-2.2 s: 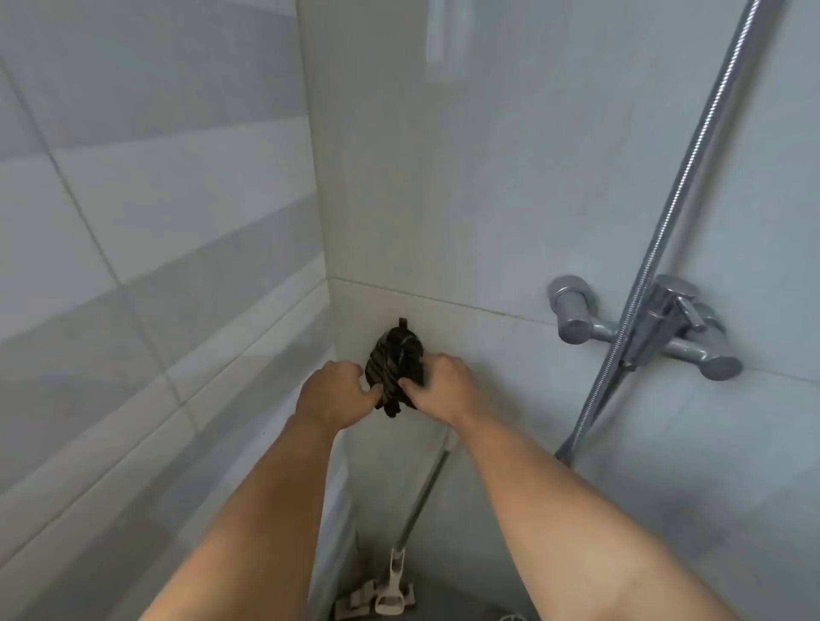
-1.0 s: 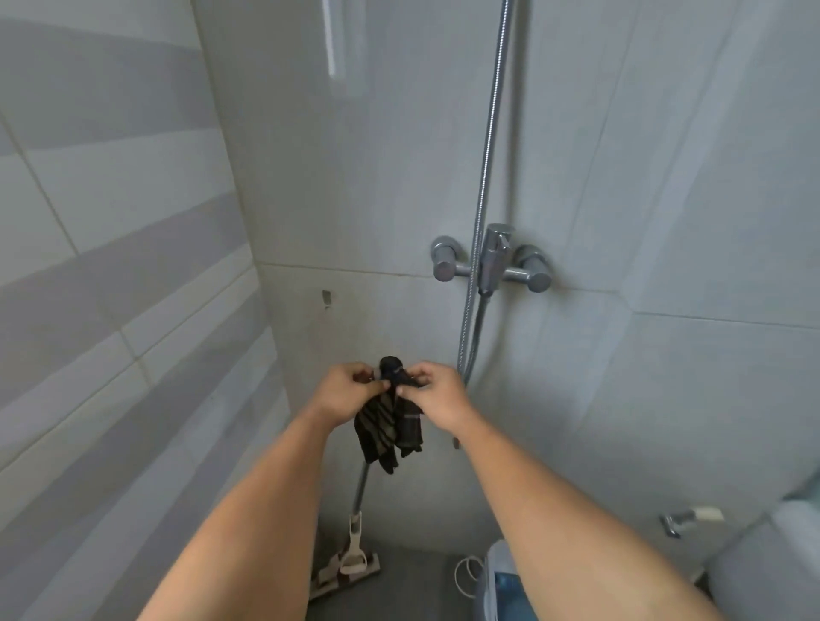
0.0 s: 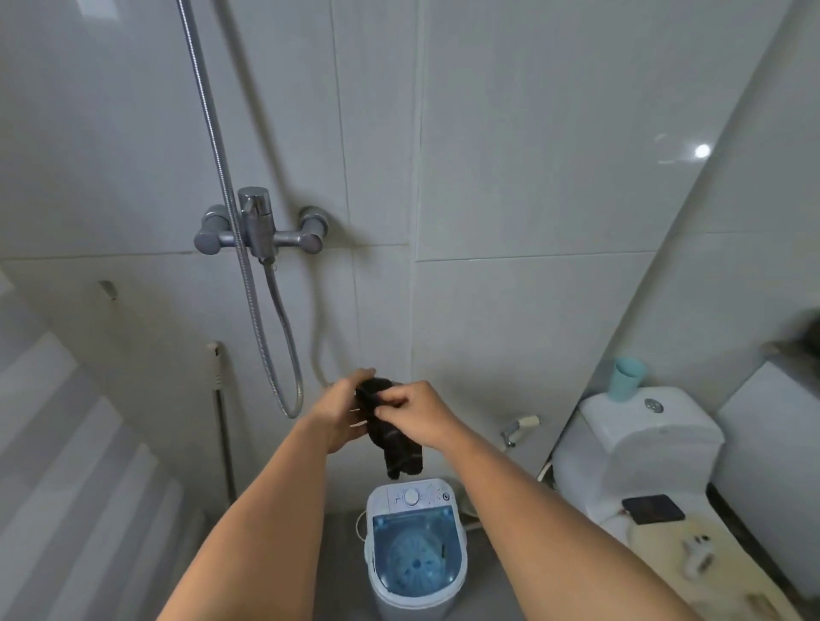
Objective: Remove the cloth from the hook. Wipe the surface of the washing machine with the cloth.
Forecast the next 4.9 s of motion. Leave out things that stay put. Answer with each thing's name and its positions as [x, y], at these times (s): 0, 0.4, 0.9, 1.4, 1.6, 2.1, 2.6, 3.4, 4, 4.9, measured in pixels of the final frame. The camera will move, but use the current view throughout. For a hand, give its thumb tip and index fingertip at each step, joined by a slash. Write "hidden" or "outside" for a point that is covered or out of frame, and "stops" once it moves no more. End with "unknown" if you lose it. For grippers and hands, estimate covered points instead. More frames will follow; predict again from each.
dark striped cloth: [388, 429] [393, 464] [404, 475] [382, 487] [379, 492] [373, 493] [371, 501] [371, 500] [375, 505] [423, 493]
left hand: [374, 380]/[381, 391] [379, 420]/[380, 421] [368, 453]/[368, 456] [375, 547]/[362, 528] [384, 589]/[361, 531] [385, 599]/[368, 528] stops
right hand: [379, 413]/[370, 403] [405, 436]/[401, 423] [399, 479]/[402, 473] [387, 492]/[385, 473] [381, 498]/[386, 479] [375, 500]/[378, 482] [372, 515]/[372, 500] [372, 513]/[371, 493] [386, 519]/[376, 501] [429, 504]/[426, 496]

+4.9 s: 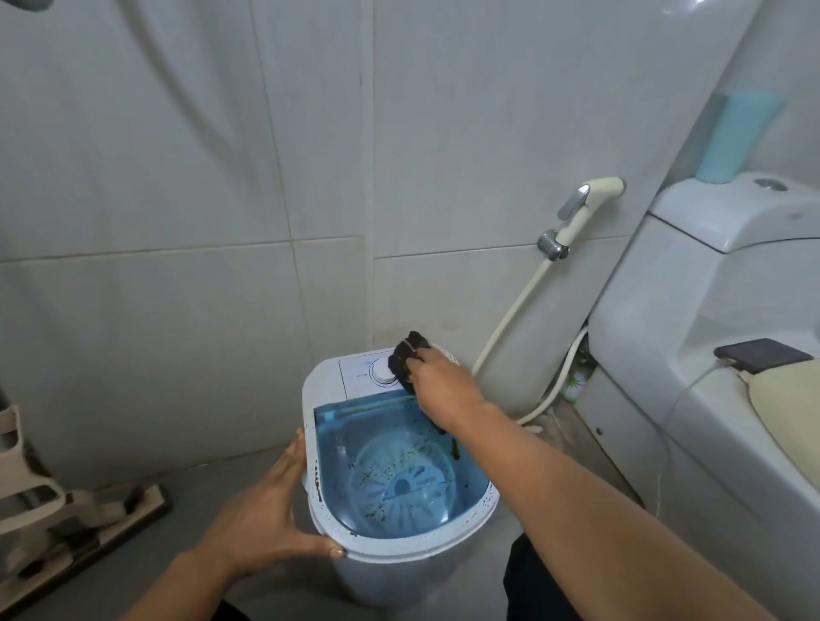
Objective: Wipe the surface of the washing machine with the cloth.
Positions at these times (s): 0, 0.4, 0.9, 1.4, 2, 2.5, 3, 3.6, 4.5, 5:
dark striped cloth: [406, 360] [417, 352] [463, 392] [465, 401] [484, 452] [471, 506] [405, 530] [318, 517] [290, 410] [330, 395]
left hand: [347, 551]/[313, 416] [349, 552]/[312, 412] [348, 547]/[312, 411] [353, 551]/[324, 420] [353, 565]/[329, 427] [346, 557]/[320, 427] [344, 558]/[314, 430] [327, 544]/[304, 436] [335, 548]/[310, 438] [335, 550]/[301, 432]
right hand: [420, 376]/[412, 368] [432, 366]/[424, 353] [470, 384]/[463, 373] [472, 389]/[463, 379] [493, 444]/[489, 427] [478, 518]/[493, 483] [418, 567]/[417, 524] [325, 563]/[316, 524] [296, 414]/[295, 396] [347, 400]/[344, 396]

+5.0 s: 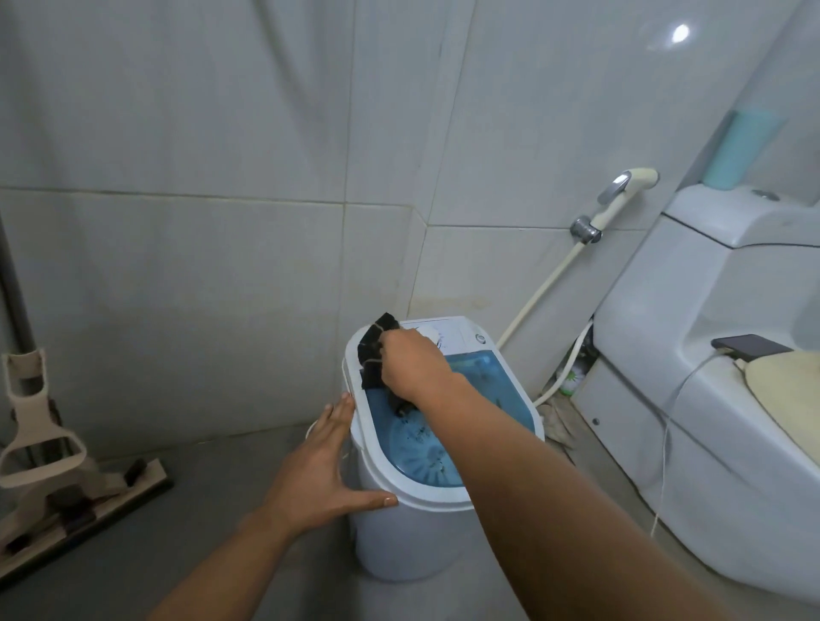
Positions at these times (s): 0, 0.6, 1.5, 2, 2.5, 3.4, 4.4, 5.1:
dark striped cloth: [378, 355] [459, 360] [497, 357] [508, 385] [523, 405] [508, 456] [369, 456] [355, 394]
left hand: [395, 498]/[350, 388] [398, 502]/[354, 387] [399, 502]/[356, 388] [403, 506]/[362, 390] [404, 507]/[364, 392] [408, 505]/[364, 394] [377, 491]/[353, 397] [402, 490]/[372, 421]
right hand: [396, 360]/[390, 357] [469, 354]/[464, 354] [503, 341]/[497, 347] [524, 377]/[510, 368] [534, 398]/[525, 390] [514, 472]/[536, 439] [373, 486]/[377, 439] [369, 397]/[361, 365]

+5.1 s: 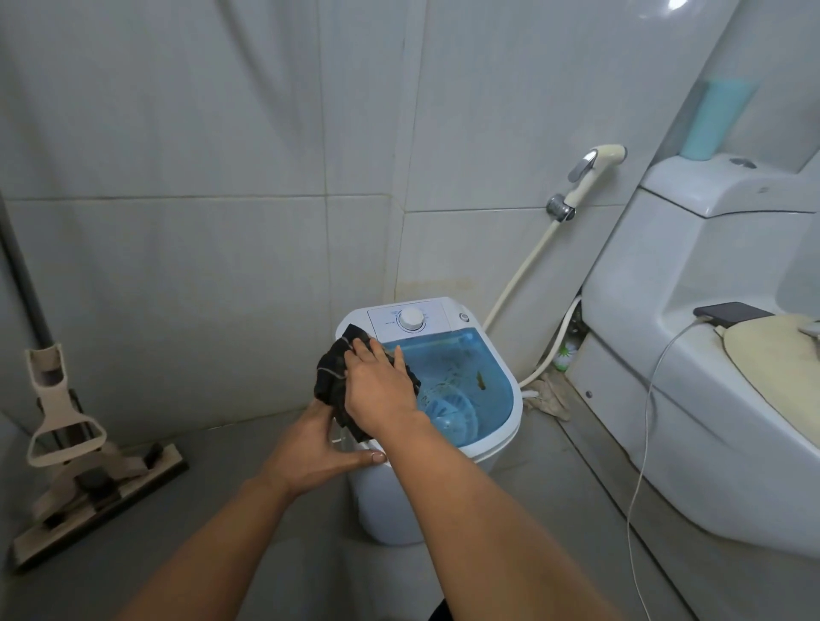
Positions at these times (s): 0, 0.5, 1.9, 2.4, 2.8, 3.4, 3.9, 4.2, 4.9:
dark striped cloth: [343, 373] [402, 357] [465, 362] [394, 384] [420, 394] [463, 404] [415, 422] [442, 417] [452, 345]
left hand: [384, 454]/[360, 396] [392, 455]/[345, 368] stops
right hand: [356, 375]/[348, 346] [421, 359]/[406, 340] [451, 366]/[458, 350] [377, 393]/[380, 374] [409, 409]/[407, 391] [454, 423]/[454, 402] [401, 442]/[403, 421] [434, 436]/[437, 416] [441, 344]/[444, 342]

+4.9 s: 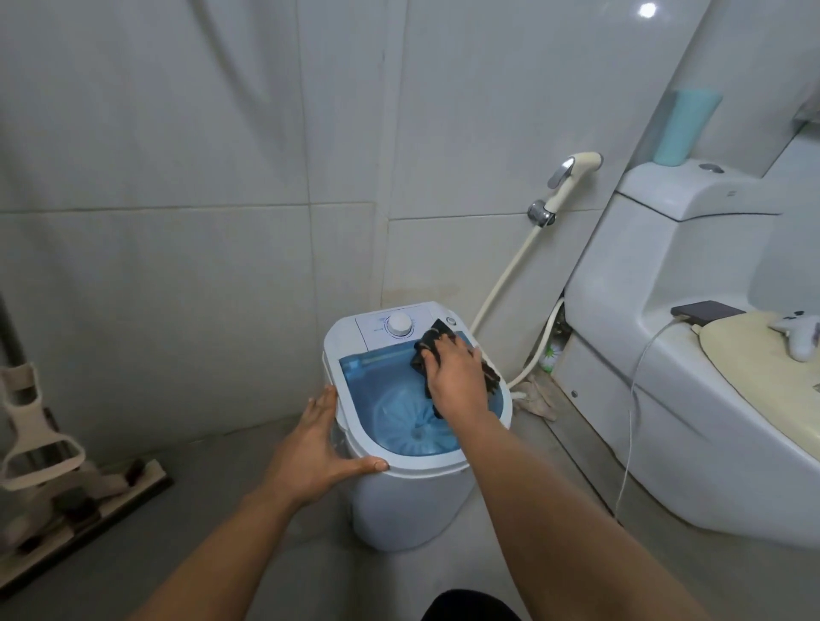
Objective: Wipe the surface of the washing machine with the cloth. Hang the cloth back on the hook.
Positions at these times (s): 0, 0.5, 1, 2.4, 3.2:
dark striped cloth: [439, 350] [344, 365] [297, 315] hidden hidden
left hand: [388, 464]/[335, 377] [385, 461]/[346, 388] [226, 319]/[245, 328] unknown
right hand: [428, 349]/[432, 348] [329, 373]/[334, 368] [309, 278]/[292, 279] unknown

